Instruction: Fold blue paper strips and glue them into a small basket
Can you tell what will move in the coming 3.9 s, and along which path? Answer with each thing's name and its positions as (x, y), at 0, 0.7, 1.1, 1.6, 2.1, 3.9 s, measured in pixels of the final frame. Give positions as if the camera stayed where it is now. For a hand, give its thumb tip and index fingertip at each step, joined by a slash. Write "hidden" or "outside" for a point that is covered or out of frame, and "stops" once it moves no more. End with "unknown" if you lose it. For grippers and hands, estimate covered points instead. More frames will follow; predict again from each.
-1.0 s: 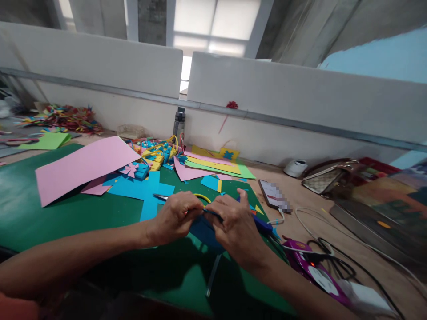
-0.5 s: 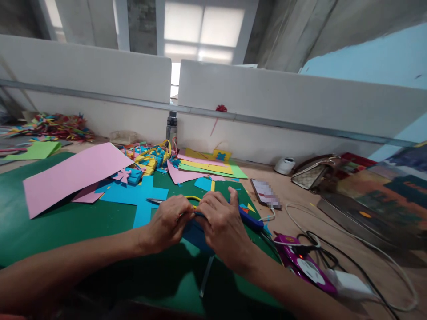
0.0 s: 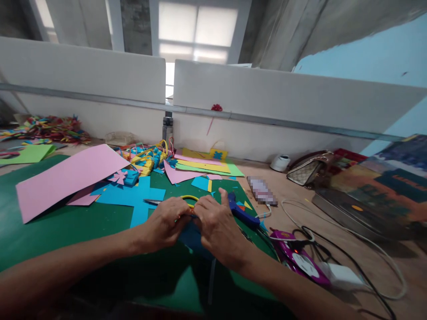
left hand: (189, 213)/(189, 221) (192, 214)/(191, 220) (189, 216)/(190, 223) (176, 200)/(170, 207) (175, 205)/(170, 214) (178, 218)/(174, 228)
right hand: (200, 218)/(196, 223) (203, 213)/(199, 219) (200, 213)/(196, 220) (223, 194)/(221, 202) (207, 209)/(213, 220) (212, 216)/(216, 228)

